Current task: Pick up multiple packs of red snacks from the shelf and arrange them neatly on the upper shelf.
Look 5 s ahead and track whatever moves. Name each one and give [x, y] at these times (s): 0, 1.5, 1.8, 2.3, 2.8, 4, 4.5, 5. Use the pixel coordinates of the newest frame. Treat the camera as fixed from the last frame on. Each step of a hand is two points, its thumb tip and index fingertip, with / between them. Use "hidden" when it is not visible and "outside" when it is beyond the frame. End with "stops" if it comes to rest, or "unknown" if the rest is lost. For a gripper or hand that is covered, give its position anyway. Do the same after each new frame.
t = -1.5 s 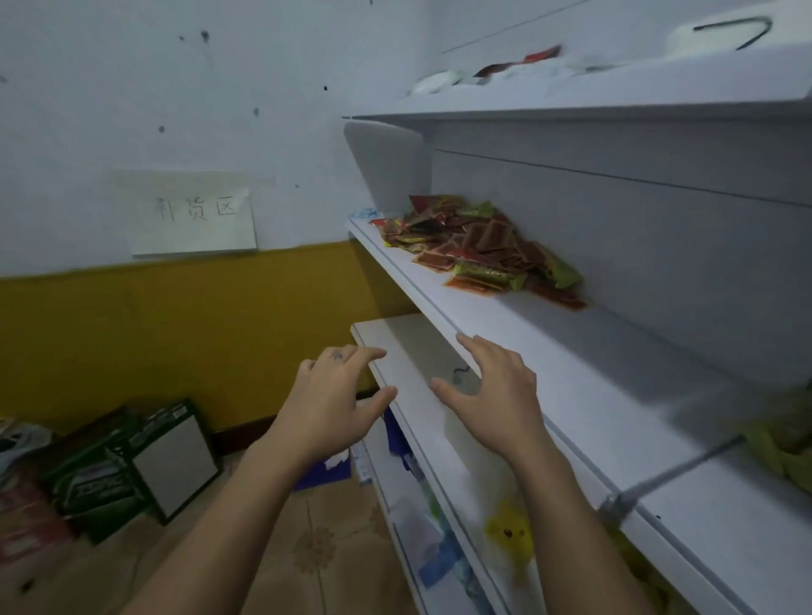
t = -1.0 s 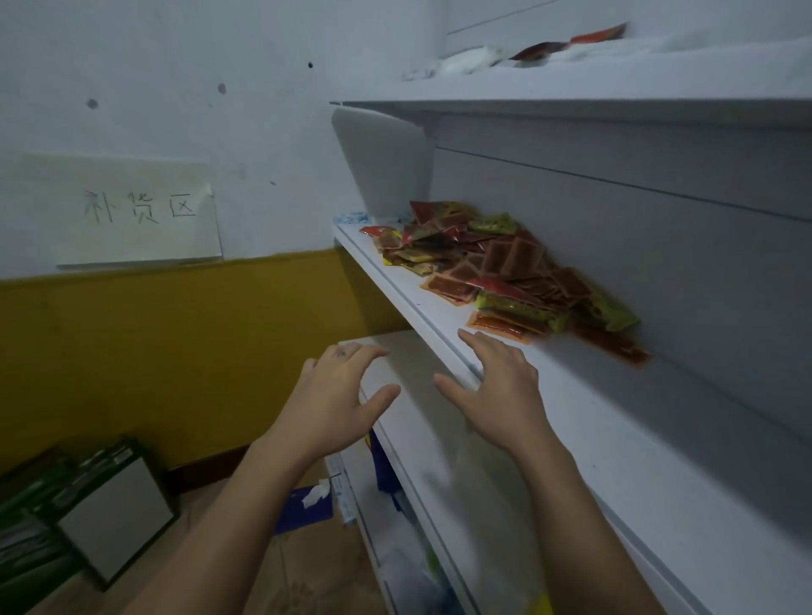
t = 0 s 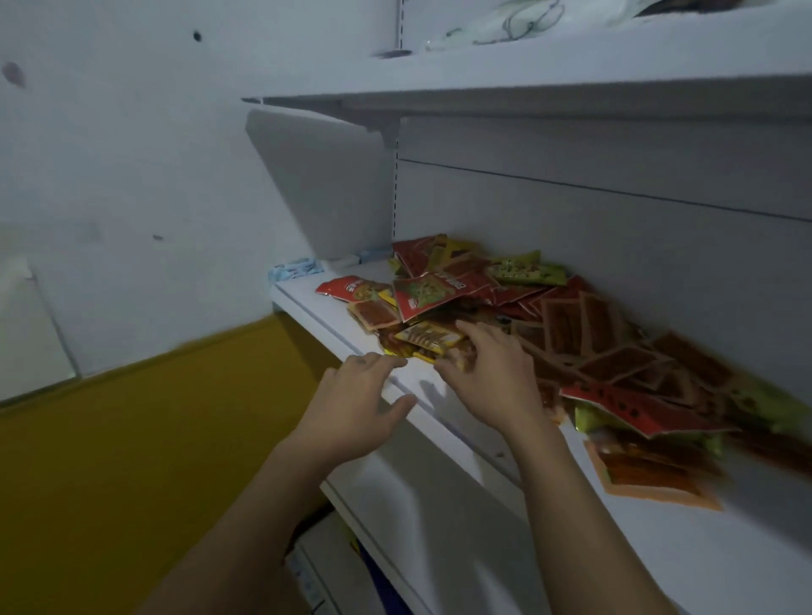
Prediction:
red snack packet: [416, 252] [459, 209] [461, 206] [466, 242] [467, 229] [426, 238] [330, 240] [320, 251]
red snack packet: [422, 294] [486, 245] [506, 212] [512, 251] [520, 244] [451, 244] [350, 243] [344, 254]
yellow snack packet with barcode: hidden hidden hidden hidden [433, 237] hidden [438, 251] [432, 264]
left hand: [416, 388]/[407, 351] [442, 204]/[443, 206] [461, 182]/[463, 181] [493, 208]/[494, 205] [483, 228]/[493, 237] [462, 252]/[455, 233] [361, 242]/[345, 228] [350, 253]/[339, 241]
right hand: [437, 356]/[455, 317] [500, 250]/[508, 253] [526, 189]/[521, 193] [530, 225]/[531, 219] [533, 226]/[539, 216] [456, 261]/[471, 226] [419, 258]/[424, 253] [417, 245]/[422, 243]

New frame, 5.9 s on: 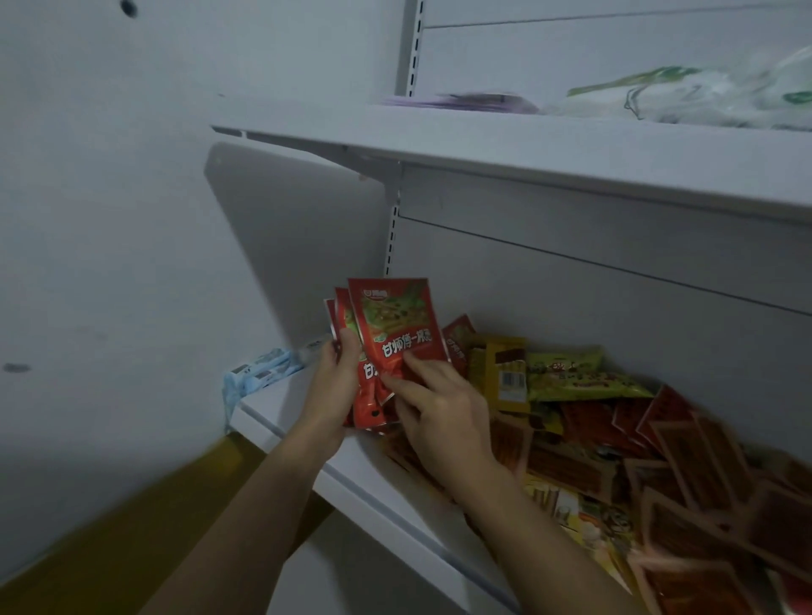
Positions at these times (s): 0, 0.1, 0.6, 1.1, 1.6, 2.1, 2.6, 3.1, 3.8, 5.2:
red snack packet: [345, 361] [332, 358] [221, 396] [203, 422] [223, 400] [301, 397] [423, 383] [563, 414] hidden hidden
red snack packet: [362, 359] [350, 358] [231, 390] [208, 418] [228, 402] [309, 393] [440, 389] [616, 442] hidden hidden
red snack packet: [400, 342] [386, 343] [263, 369] [238, 400] [246, 393] [327, 385] [467, 374] [689, 448] hidden hidden
red snack packet: hidden hidden [352, 401] [334, 401] [300, 380] [379, 392] [520, 386] [769, 498] hidden hidden
left hand: [359, 324]/[368, 333] [380, 341]/[358, 337] [264, 374]/[223, 370] [239, 405]/[194, 404] [261, 387]/[230, 383] [347, 390]/[323, 367] [463, 395]/[453, 370] [626, 448]/[604, 413] unknown
right hand: [394, 398]/[388, 377] [382, 395]/[375, 379] [351, 420]/[363, 414] [357, 401]/[356, 393] [331, 372]/[314, 381] [368, 387]/[400, 342] [501, 384]/[510, 380] [757, 511]/[766, 492] unknown

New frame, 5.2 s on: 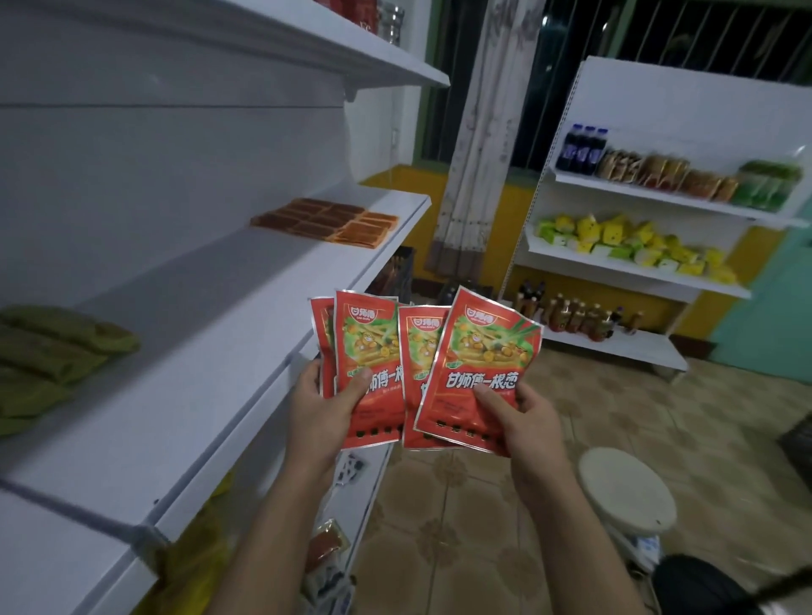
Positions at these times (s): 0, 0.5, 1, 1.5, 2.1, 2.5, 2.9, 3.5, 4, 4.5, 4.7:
red snack packet: [326, 358] [356, 302] [326, 259] [213, 246] [180, 278] [187, 283] [170, 294] [170, 294] [165, 283] [172, 280] [144, 276]
red snack packet: [369, 368] [381, 316] [350, 263] [246, 239] [219, 253] [217, 253] [202, 259] [198, 263] [205, 260] [203, 267] [202, 269]
red snack packet: [424, 375] [413, 322] [366, 266] [265, 238] [226, 258] [244, 250] [232, 257] [237, 251] stops
red snack packet: [478, 372] [454, 319] [397, 256] [297, 222] [251, 239] [257, 234] [260, 234] [265, 234] [272, 233] stops
left hand: [371, 366]/[349, 353] [387, 313]/[364, 305] [357, 257]/[334, 255] [256, 234]/[220, 242] [233, 236]/[204, 232] [267, 233]/[234, 247] [247, 248]/[224, 240] [262, 246]/[233, 241] [177, 262]/[156, 267] [166, 273]/[156, 257] [120, 278]/[105, 260]
right hand: [474, 387]/[475, 377] [455, 327]/[454, 322] [407, 256]/[401, 254] [300, 220]/[305, 205] [258, 230]/[248, 222] [269, 225]/[251, 212] [259, 237]/[243, 235] [265, 227]/[242, 227] [222, 264]/[194, 258] [228, 268]/[199, 257] [228, 269]/[198, 259]

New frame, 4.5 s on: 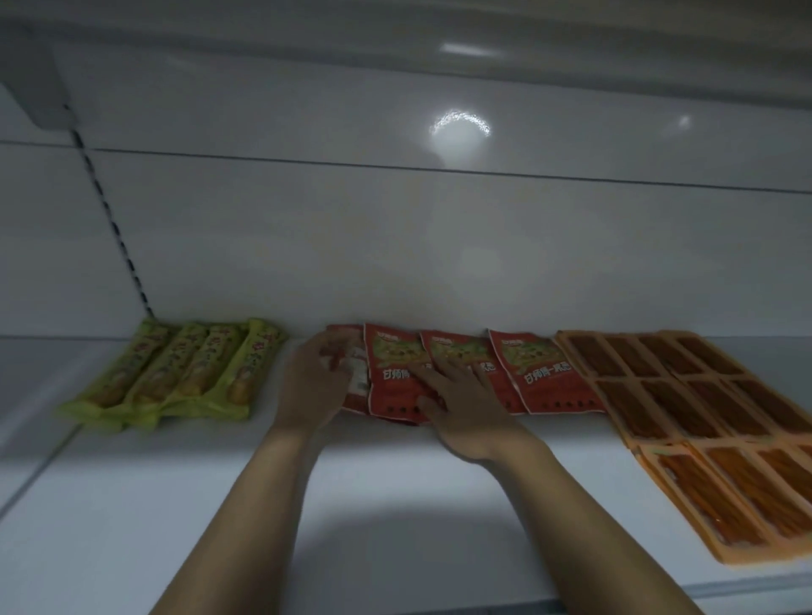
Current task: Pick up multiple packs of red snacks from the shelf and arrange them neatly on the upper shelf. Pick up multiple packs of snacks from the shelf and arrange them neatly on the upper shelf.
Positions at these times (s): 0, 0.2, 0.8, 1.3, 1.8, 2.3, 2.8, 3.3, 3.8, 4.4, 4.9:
red snack packet: [348, 370] [322, 353] [328, 374] [352, 359] [326, 387] [326, 375] [324, 377] [321, 380] [315, 384] stops
red snack packet: [544, 372] [544, 372] [544, 372] [544, 372] [544, 372] [544, 372] [543, 373] [549, 378] [562, 382] [573, 411] hidden
left hand: [343, 361]/[350, 339] [281, 348]/[295, 322] [385, 389]/[360, 349] [353, 380]/[352, 368] [295, 350]/[291, 312] [347, 389]/[347, 359] [414, 408]/[407, 366] [427, 416]/[410, 359] [472, 430]/[444, 374] [269, 481]/[234, 403] outside
right hand: [418, 392]/[408, 357] [418, 393]/[408, 359] [402, 400]/[409, 361] [401, 405]/[409, 360] [400, 405]/[410, 360] [406, 401]/[413, 362] [502, 381]/[503, 358] [496, 387]/[510, 353] [495, 390]/[514, 358] [293, 438]/[322, 351] outside

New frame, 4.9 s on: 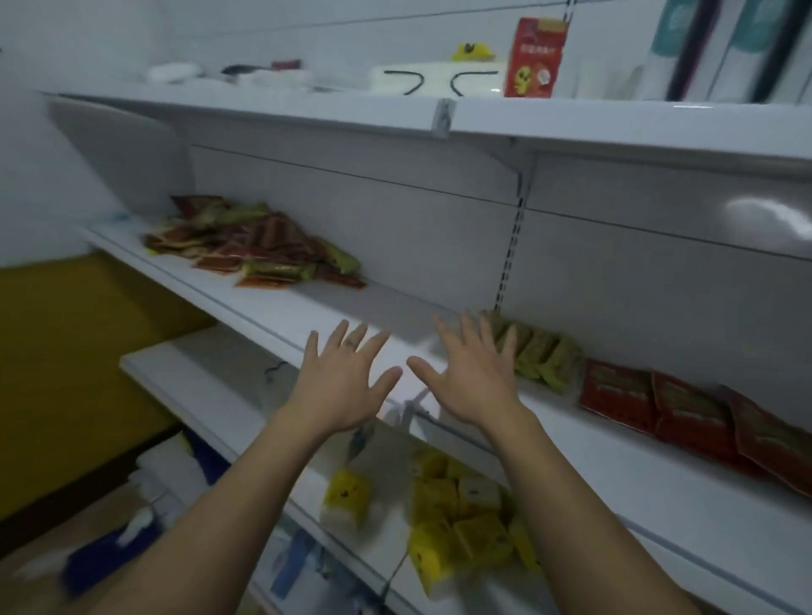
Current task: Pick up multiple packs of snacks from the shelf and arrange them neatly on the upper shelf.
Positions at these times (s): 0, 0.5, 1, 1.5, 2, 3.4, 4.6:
left hand: [398, 364]/[386, 323] [187, 346]/[172, 307] [171, 295]/[159, 268] [195, 254]/[188, 231] [211, 244]/[214, 225] [245, 228]/[244, 241] [241, 229]/[244, 228]
right hand: [409, 352]/[436, 308] [200, 341]/[232, 292] [172, 287]/[198, 254] [198, 248]/[217, 221] [217, 239]/[238, 215] [237, 231]/[256, 222] [274, 252]/[285, 250]

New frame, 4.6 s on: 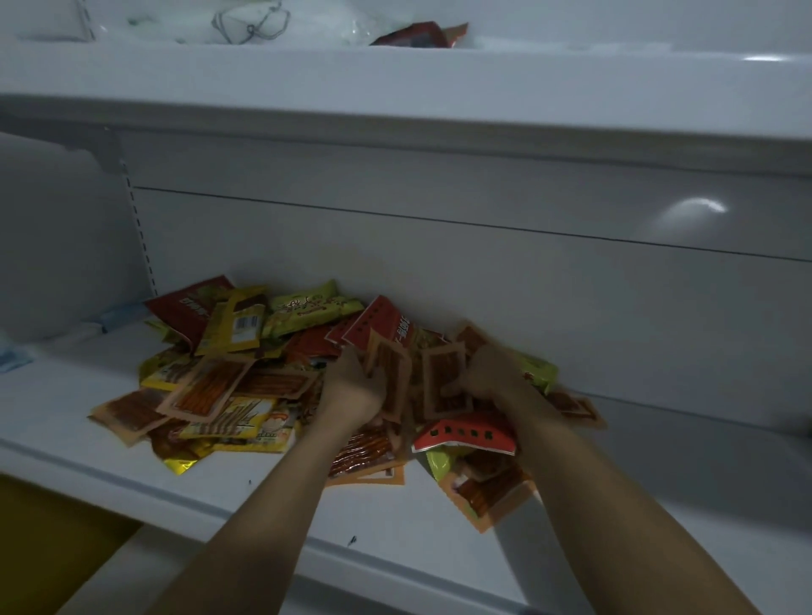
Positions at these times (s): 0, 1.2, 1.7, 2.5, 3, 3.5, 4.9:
stack of orange spicy strip packs: [387, 374] [374, 352] [376, 365] [391, 356] [438, 353] [472, 412] outside
small bunch of orange spicy strip packs: [475, 342] hidden hidden [520, 340] [571, 406] [574, 418] outside
left hand: [376, 364]/[374, 357] [380, 358]/[359, 349] [381, 372]/[360, 358] [403, 365]/[377, 353] [440, 362]/[420, 346] [471, 416]/[456, 395] outside
right hand: [441, 390]/[453, 380] [448, 391]/[442, 364] [460, 383]/[451, 374] [517, 349]/[529, 348] [572, 419]/[579, 419] [577, 435]/[582, 402] outside

